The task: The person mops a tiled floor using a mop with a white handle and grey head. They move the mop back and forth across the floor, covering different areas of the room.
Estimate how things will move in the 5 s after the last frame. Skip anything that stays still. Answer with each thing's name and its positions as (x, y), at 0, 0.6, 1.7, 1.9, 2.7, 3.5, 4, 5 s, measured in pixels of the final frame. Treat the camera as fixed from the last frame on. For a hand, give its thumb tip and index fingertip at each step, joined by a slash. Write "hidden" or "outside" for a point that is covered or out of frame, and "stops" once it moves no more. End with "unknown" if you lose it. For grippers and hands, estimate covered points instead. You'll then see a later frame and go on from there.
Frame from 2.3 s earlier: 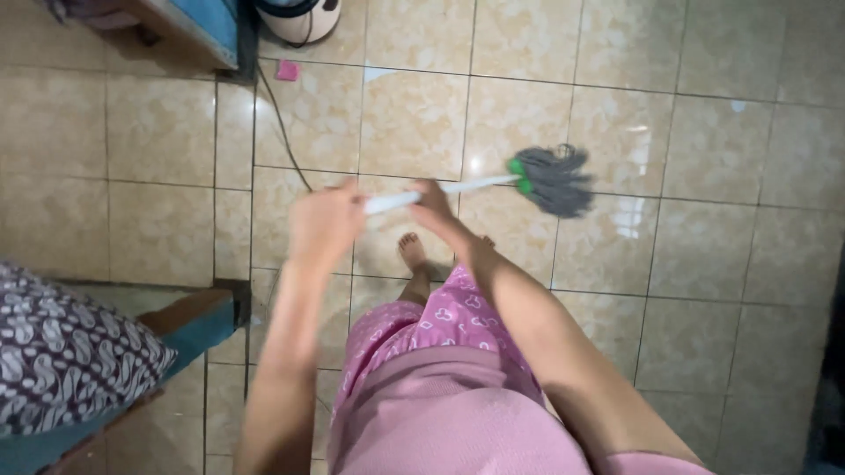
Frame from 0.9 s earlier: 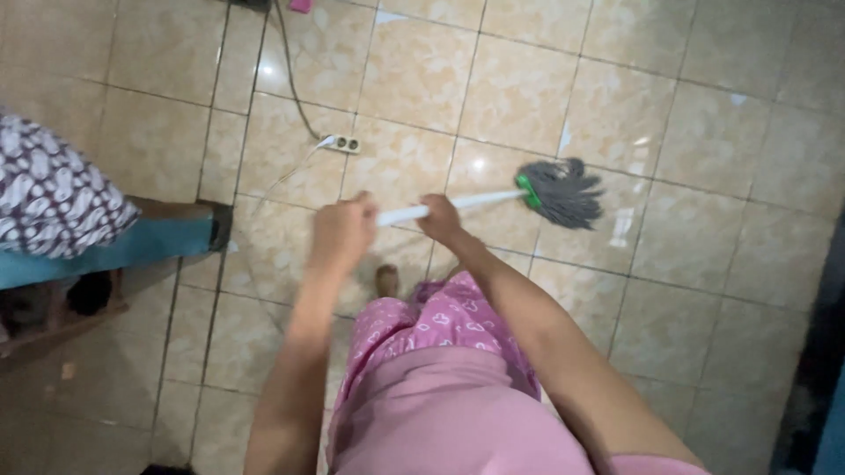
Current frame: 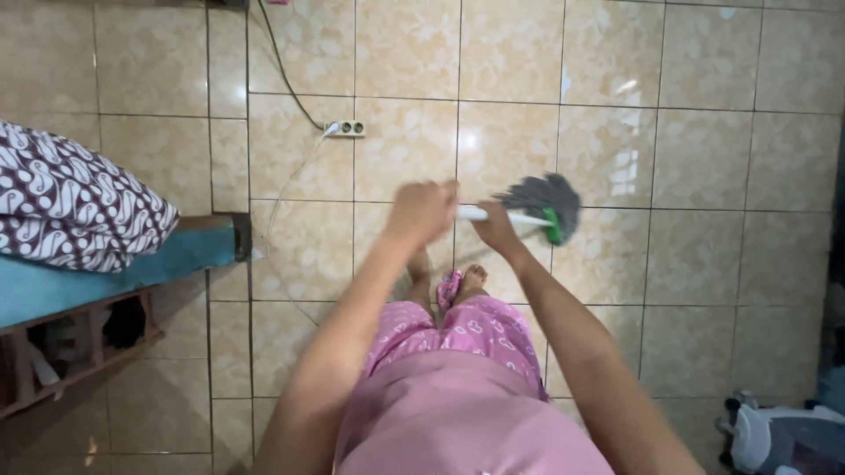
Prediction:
mop with white handle and grey head: (526, 220) (364, 221) (365, 339) (268, 354) (474, 424) (454, 425) outside (809, 353)
left hand: (452, 201)/(452, 200) (249, 255)/(233, 279) (217, 447)/(219, 443) outside (378, 419)/(382, 405) (344, 412)/(327, 413) outside outside
right hand: (469, 214)/(473, 204) (304, 245)/(311, 239) (308, 345)/(307, 330) (200, 379)/(205, 370) (419, 372)/(422, 367) (377, 374)/(376, 371) (589, 467)/(584, 461) (751, 290)/(744, 288)

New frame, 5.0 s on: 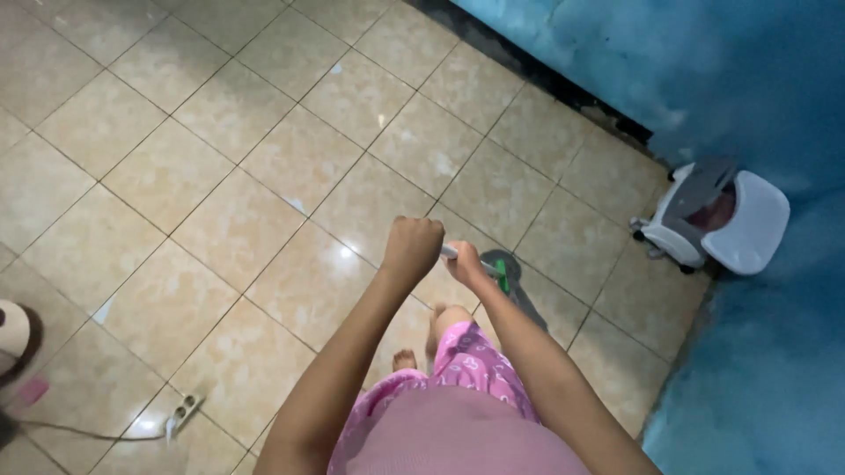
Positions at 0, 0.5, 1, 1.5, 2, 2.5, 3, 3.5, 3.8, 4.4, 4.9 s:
mop with white handle and grey head: (491, 269) (468, 100) outside outside outside outside outside outside outside outside outside
left hand: (427, 235)/(429, 241) (397, 38)/(394, 47) outside outside outside outside outside outside outside outside outside
right hand: (447, 253)/(443, 256) (417, 112)/(415, 113) (323, 13)/(322, 17) outside outside outside outside outside outside outside outside

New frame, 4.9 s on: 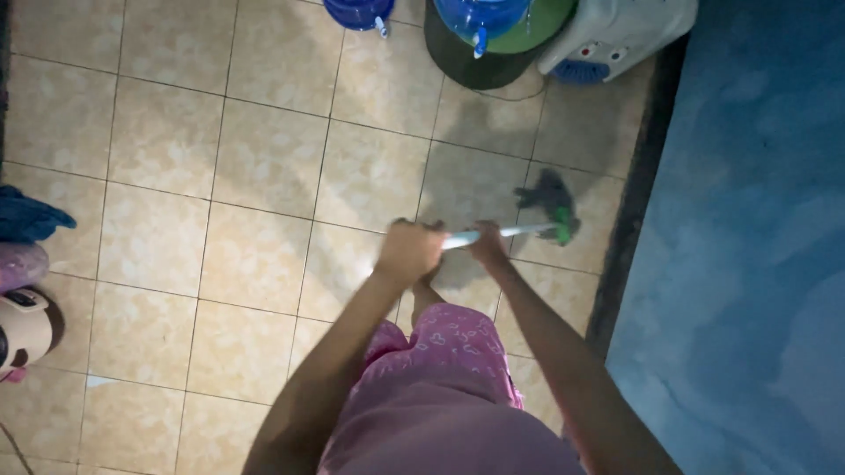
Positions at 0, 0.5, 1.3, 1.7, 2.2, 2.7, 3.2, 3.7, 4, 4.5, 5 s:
mop with white handle and grey head: (523, 230) (340, 254) (393, 392) (487, 436) outside outside outside outside outside outside outside
left hand: (436, 243)/(435, 247) (200, 318)/(190, 310) (296, 452)/(296, 459) (409, 472)/outside outside outside outside outside outside outside outside
right hand: (465, 239)/(470, 223) (284, 272)/(284, 255) (356, 362)/(360, 345) (448, 401)/(455, 383) (183, 468)/(186, 464) outside outside outside outside outside outside

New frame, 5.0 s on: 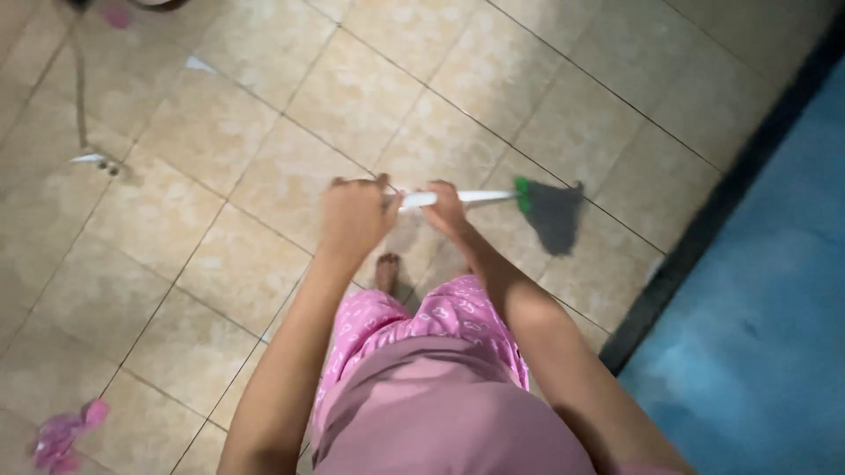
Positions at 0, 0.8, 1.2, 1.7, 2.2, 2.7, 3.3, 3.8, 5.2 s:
mop with white handle and grey head: (488, 195) (443, 229) (537, 300) (325, 214) (428, 326) (509, 431) (189, 388) (353, 454) outside
left hand: (401, 199)/(386, 183) (351, 176)/(346, 188) (477, 279)/(478, 283) (197, 226)/(184, 243) (341, 338)/(344, 343) (450, 437)/(449, 431) outside (239, 472)/(238, 470) outside
right hand: (416, 196)/(423, 187) (395, 214)/(400, 198) (494, 281)/(493, 286) (269, 220)/(268, 216) (377, 298)/(383, 278) (466, 387)/(473, 394) (145, 382)/(146, 377) (314, 407)/(319, 389) outside

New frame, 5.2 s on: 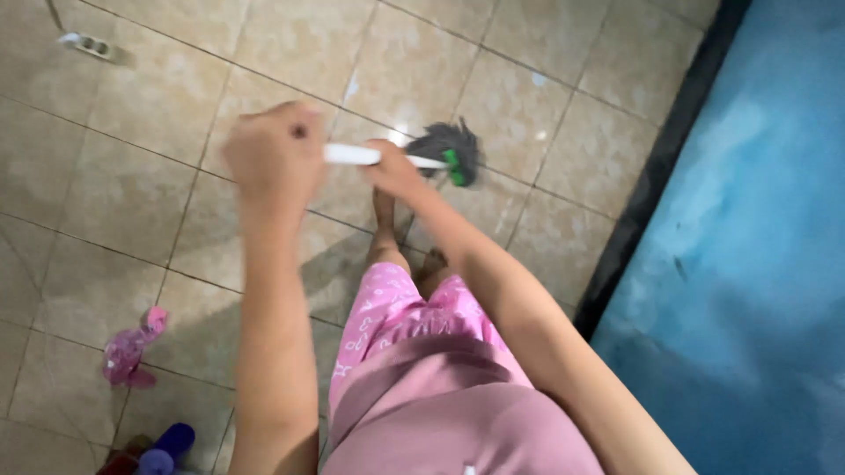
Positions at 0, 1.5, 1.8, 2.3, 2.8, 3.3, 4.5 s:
mop with white handle and grey head: (422, 162) (338, 286) (420, 332) (203, 311) (334, 395) (428, 464) (246, 467)
left hand: (304, 119)/(304, 134) (207, 283)/(210, 289) (324, 333)/(318, 333) outside (168, 414)/(169, 420) (352, 470)/(348, 466) outside
right hand: (363, 167)/(360, 157) (299, 266)/(303, 256) (375, 320)/(377, 316) (122, 312)/(125, 306) (274, 367)/(277, 357) (387, 415)/(396, 430) (246, 424)/(248, 417)

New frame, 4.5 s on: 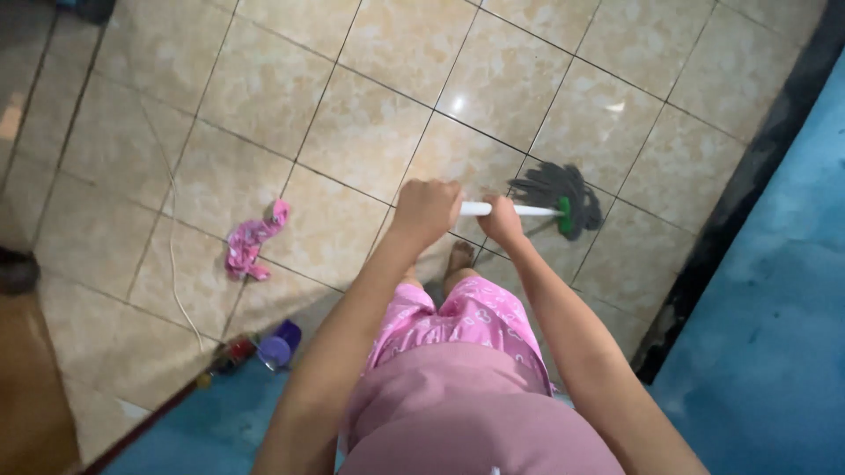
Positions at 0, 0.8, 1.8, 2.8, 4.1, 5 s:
mop with white handle and grey head: (531, 211) (220, 137) outside outside outside outside
left hand: (457, 192)/(448, 204) (136, 183)/(149, 196) outside outside outside outside
right hand: (481, 214)/(480, 211) (227, 177)/(231, 176) outside outside outside outside

